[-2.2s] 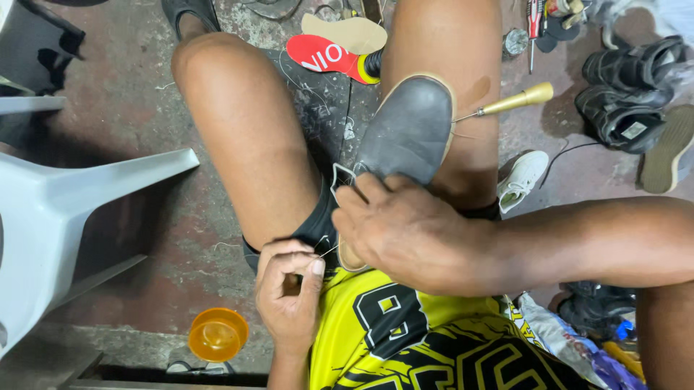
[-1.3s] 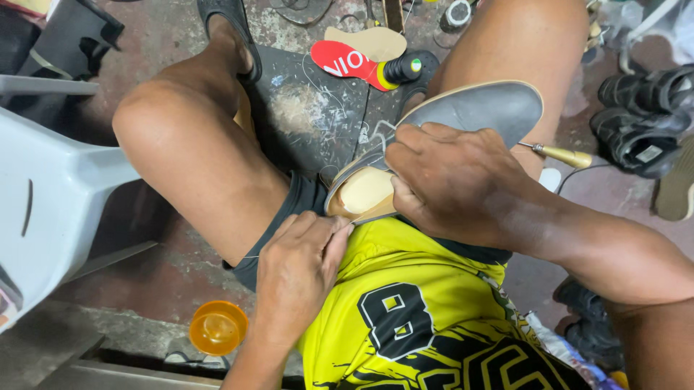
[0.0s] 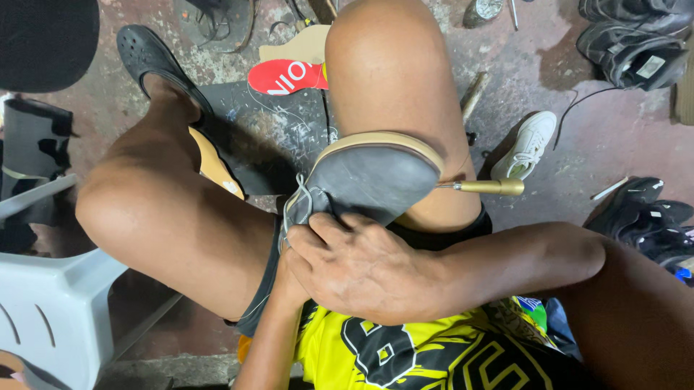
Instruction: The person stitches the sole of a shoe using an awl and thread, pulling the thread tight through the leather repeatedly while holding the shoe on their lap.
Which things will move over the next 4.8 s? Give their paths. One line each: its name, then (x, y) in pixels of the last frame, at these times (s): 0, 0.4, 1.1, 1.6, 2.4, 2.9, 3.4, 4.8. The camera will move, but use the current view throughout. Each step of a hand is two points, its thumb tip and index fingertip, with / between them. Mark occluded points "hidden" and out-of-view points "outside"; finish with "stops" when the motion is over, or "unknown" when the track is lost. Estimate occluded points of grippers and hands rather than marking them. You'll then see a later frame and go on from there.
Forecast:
grey leather lace-up shoe with tan sole: (352, 195) (350, 200) (337, 206) (325, 186) (331, 179) (324, 177) (326, 176) (336, 225)
stitching awl with wooden handle: (485, 186) (507, 171) (478, 166) (450, 161) (460, 158) (447, 153) (445, 163) hidden
thin stitching thread: hidden (262, 290) hidden hidden (423, 172) (414, 168) (413, 169) (421, 159)
left hand: (338, 253)/(333, 228) (360, 248)/(351, 207) (349, 235)/(351, 197) (331, 218)/(329, 182) (309, 214)/(308, 183) (325, 205)/(327, 177) (315, 202)/(318, 176) (343, 271)/(346, 255)
right hand: (331, 289)/(307, 254) (375, 295)/(367, 234) (375, 160)/(399, 135) (458, 179)/(437, 149) (473, 165)/(453, 146) (464, 166)/(447, 141) (463, 170)/(450, 152) (429, 166)/(479, 125)

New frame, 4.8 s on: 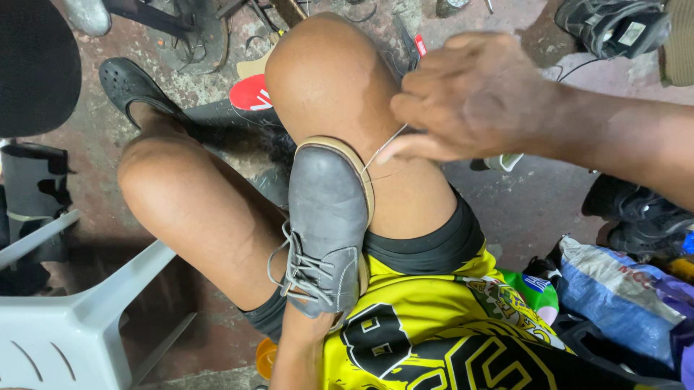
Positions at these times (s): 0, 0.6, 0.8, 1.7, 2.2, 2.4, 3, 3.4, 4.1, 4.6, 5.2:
grey leather lace-up shoe with tan sole: (327, 225) (323, 224) (330, 234) (326, 229) (330, 235) (330, 236) (330, 233) (325, 219) (334, 224) (334, 212) (327, 219)
stitching awl with wooden handle: hidden hidden hidden hidden hidden hidden (398, 169) (400, 148) (398, 155) (399, 147) (382, 160)
thin stitching thread: (382, 149) (369, 160) (372, 156) (369, 174) (369, 191) (368, 189) (375, 177) (369, 160) hidden hidden hidden
left hand: (339, 269)/(341, 253) (326, 250)/(299, 229) (362, 185)/(352, 169) (396, 212)/(339, 107) (400, 211)/(328, 107) (396, 208)/(326, 109) (312, 319)/(293, 307) (273, 327)/(262, 318) (278, 348)/(291, 348) (333, 316)/(337, 300) (322, 276)/(330, 266)
right hand: (391, 156)/(434, 108) (400, 178)/(444, 136) (397, 192)/(423, 149) (399, 145)/(417, 133) (540, 59)/(536, 27) (430, 164)/(406, 135) (357, 222)/(346, 144) (351, 191)/(346, 128) (354, 187)/(355, 125) (353, 180)/(356, 115) (340, 196)/(333, 130)

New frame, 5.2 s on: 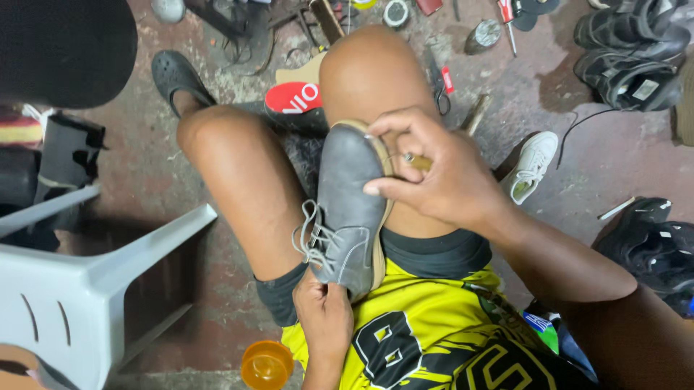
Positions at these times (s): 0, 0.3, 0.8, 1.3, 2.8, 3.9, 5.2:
grey leather lace-up shoe with tan sole: (351, 211) (346, 214) (345, 220) (333, 214) (355, 221) (363, 221) (361, 224)
stitching awl with wooden handle: (415, 161) (411, 174) (383, 171) (369, 137) (484, 178) (429, 188) hidden
thin stitching thread: hidden hidden hidden hidden (380, 169) (431, 141) (431, 141)
left hand: (335, 267)/(343, 259) (333, 257)/(344, 252) (332, 261)/(327, 247) (338, 266)/(345, 250) (339, 174)/(336, 152) (361, 181)/(358, 149) (365, 171)/(359, 147)
right hand: (372, 189)/(377, 129) (387, 212)/(385, 113) (366, 186)/(373, 165) (331, 146)/(343, 156) (470, 175)/(445, 156) (441, 216)/(398, 176) (452, 222)/(393, 169)

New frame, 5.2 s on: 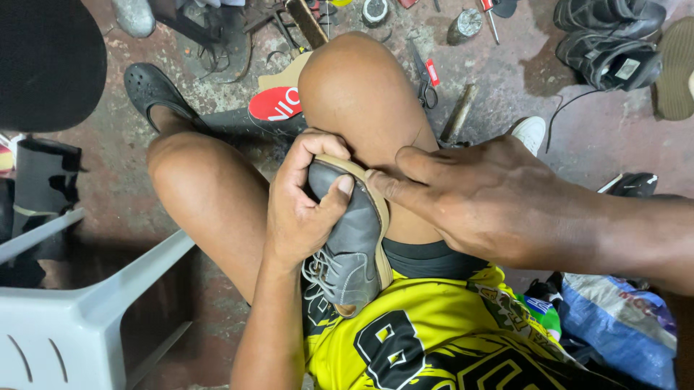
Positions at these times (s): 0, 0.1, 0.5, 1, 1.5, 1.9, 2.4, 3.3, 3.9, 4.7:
grey leather lace-up shoe with tan sole: (349, 236) (349, 235) (352, 234) (357, 233) (355, 235) (338, 242) (346, 230) (345, 234) (339, 213) (379, 212)
stitching awl with wooden handle: hidden hidden (401, 192) (414, 178) (414, 180) (413, 182) (425, 157) (462, 211) (460, 207) (498, 242)
left hand: (349, 181)/(340, 156) (348, 181)/(341, 157) (348, 188)/(345, 163) (358, 195)/(354, 158) (369, 192)/(365, 154) (272, 190)/(303, 140) (245, 174)/(288, 125) (311, 295)/(304, 283) (279, 319)/(293, 313) (347, 276)/(344, 252)
right hand: (444, 227)/(378, 178) (441, 220)/(376, 176) (419, 197)/(381, 181) (424, 183)/(393, 172) (401, 194)/(387, 181) (388, 211)/(376, 164) (340, 296)/(331, 276) (328, 280)/(335, 267) (304, 276)/(304, 254) (354, 310)/(351, 268)

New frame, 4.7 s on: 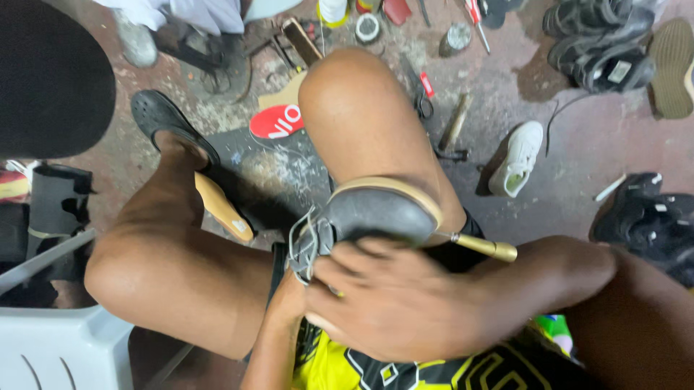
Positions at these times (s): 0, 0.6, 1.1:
grey leather lace-up shoe with tan sole: (363, 222) (348, 221) (328, 214)
stitching awl with wooden handle: (483, 246) (459, 221) (432, 192)
left hand: (339, 286)/(335, 262) (360, 262)/(360, 226) (329, 253)/(329, 222)
right hand: (332, 320)/(328, 280) (407, 205)/(402, 147) (414, 215)/(397, 162)

